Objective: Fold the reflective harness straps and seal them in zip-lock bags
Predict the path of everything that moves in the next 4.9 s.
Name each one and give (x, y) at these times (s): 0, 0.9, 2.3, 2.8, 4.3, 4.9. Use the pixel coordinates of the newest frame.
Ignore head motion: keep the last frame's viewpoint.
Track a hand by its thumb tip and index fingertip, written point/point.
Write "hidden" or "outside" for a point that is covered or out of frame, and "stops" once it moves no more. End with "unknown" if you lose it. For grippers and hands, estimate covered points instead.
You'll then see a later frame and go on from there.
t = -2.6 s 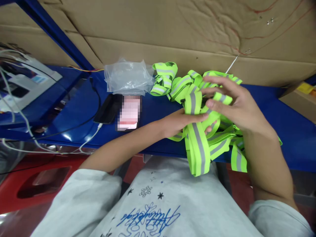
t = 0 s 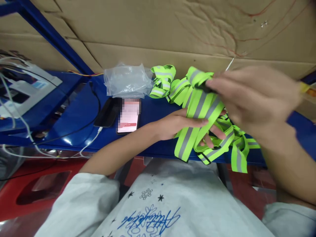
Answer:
neon green reflective harness: (200, 112) (204, 107) (222, 99) (215, 98) (200, 117) (198, 115)
left hand: (220, 122)/(233, 121) (208, 109)/(212, 112) (193, 109)/(204, 121) (197, 141)/(208, 125) (203, 119)/(202, 110) (193, 98)/(204, 104)
right hand: (224, 96)/(215, 72) (208, 104)/(207, 86) (229, 104)/(265, 69) (228, 101)/(249, 72) (204, 114)/(203, 95) (205, 115)/(203, 100)

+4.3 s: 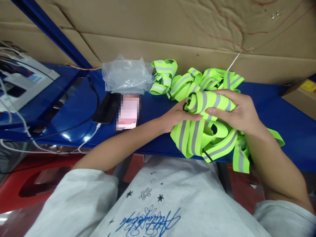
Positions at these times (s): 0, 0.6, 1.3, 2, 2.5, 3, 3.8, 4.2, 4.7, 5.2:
neon green reflective harness: (202, 115) (201, 114) (204, 112) (208, 110) (201, 114) (204, 112) (206, 102) (226, 86) (227, 85) (219, 102)
clear zip-lock bag: hidden hidden hidden hidden hidden hidden hidden (126, 75) (180, 68) (192, 110)
left hand: (206, 118)/(205, 108) (198, 95)/(208, 101) (200, 101)/(206, 104) (199, 105)/(208, 109) (199, 96)/(206, 93) (202, 99)/(204, 100) (211, 100)/(210, 92) (113, 67)/(105, 73) (180, 90)/(181, 91) (198, 128)/(205, 92)
right hand: (207, 112)/(207, 93) (208, 113)/(208, 98) (209, 106)/(208, 96) (208, 108)/(213, 90) (206, 113)/(194, 107) (209, 110)/(202, 106) (202, 112)/(206, 95) (219, 97)/(228, 78) (219, 100)/(226, 81) (216, 105)/(217, 95)

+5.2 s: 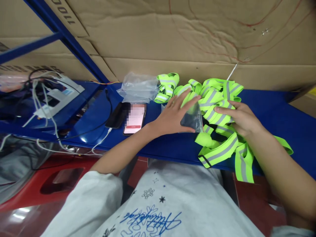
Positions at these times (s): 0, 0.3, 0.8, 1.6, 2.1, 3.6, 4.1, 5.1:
neon green reflective harness: (216, 109) (217, 110) (213, 121) (208, 129) (199, 123) (199, 116) (194, 111) (191, 111)
clear zip-lock bag: (190, 116) (190, 120) (187, 121) (188, 124) (177, 119) (173, 119) (174, 117) (176, 119)
left hand: (197, 133)/(201, 100) (193, 131)/(201, 98) (193, 132)/(203, 100) (198, 142)/(205, 113) (194, 135)/(200, 109) (195, 130)/(205, 101) (196, 123)/(196, 91) (197, 132)/(198, 91)
right hand: (212, 111)/(215, 102) (215, 111)/(214, 103) (211, 123)/(210, 110) (203, 125)/(203, 113) (191, 123)/(195, 103) (193, 114)/(201, 104) (192, 114)/(199, 101) (192, 106)/(199, 106)

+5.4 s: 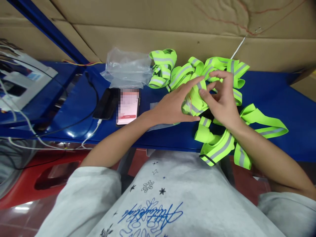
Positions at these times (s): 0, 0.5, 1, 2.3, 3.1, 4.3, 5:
neon green reflective harness: (196, 99) (194, 108) (197, 109) (187, 114) (182, 122) (187, 118) (184, 135)
clear zip-lock bag: (178, 109) (176, 124) (184, 115) (181, 116) (181, 118) (187, 114) (185, 132)
left hand: (204, 121)/(205, 77) (201, 119)/(207, 84) (197, 129)/(202, 98) (201, 116)/(191, 105) (202, 114)/(203, 90) (205, 105)/(201, 98) (200, 128)/(198, 128)
right hand: (201, 89)/(207, 78) (191, 119)/(188, 95) (192, 113)/(198, 99) (195, 112)/(187, 104) (193, 103)/(190, 102) (204, 101)/(193, 99) (195, 111)/(193, 113)

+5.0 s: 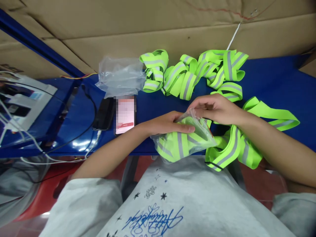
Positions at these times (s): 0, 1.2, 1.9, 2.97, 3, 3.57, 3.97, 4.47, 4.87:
neon green reflective harness: (183, 140) (172, 128) (166, 117) (168, 118) (168, 118) (171, 122) (172, 123) (174, 127) (176, 129)
clear zip-lock bag: (184, 137) (174, 124) (168, 113) (170, 113) (169, 113) (172, 118) (172, 119) (174, 122) (176, 125)
left hand: (198, 131)/(197, 130) (184, 98)/(185, 105) (172, 84)/(170, 95) unknown
right hand: (191, 114)/(189, 115) (193, 115)/(192, 116) (190, 105)/(189, 105) (189, 106)/(196, 107) (189, 106)/(196, 107) (190, 107)/(195, 107) (190, 109)/(196, 108) (194, 111)/(198, 110) (194, 113)/(197, 112)

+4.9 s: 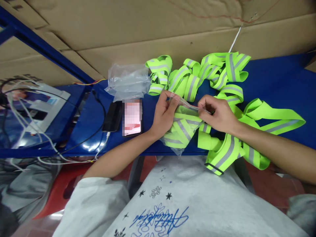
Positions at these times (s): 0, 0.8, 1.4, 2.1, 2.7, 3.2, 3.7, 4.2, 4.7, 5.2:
neon green reflective harness: (181, 129) (185, 134) (185, 134) (184, 135) (180, 130) (181, 131) (182, 133) (182, 135) (185, 133) (182, 122)
clear zip-lock bag: (181, 125) (185, 129) (185, 130) (183, 132) (180, 125) (180, 126) (181, 129) (181, 131) (184, 129) (182, 119)
left hand: (182, 95)/(175, 100) (190, 103)/(185, 108) (189, 103)/(188, 108) (193, 108)/(190, 109) (186, 100)/(182, 102) (189, 104)/(184, 105) (192, 108)/(189, 108) (195, 111)/(191, 110) (186, 100)/(189, 104) (184, 96)/(183, 93)
right hand: (198, 113)/(202, 112) (197, 115)/(200, 114) (195, 114)/(197, 114) (191, 114)/(195, 113) (191, 110)/(196, 111) (191, 112)/(196, 112) (190, 114)/(196, 113) (190, 114)/(196, 114) (195, 108)/(202, 112) (198, 101)/(198, 101)

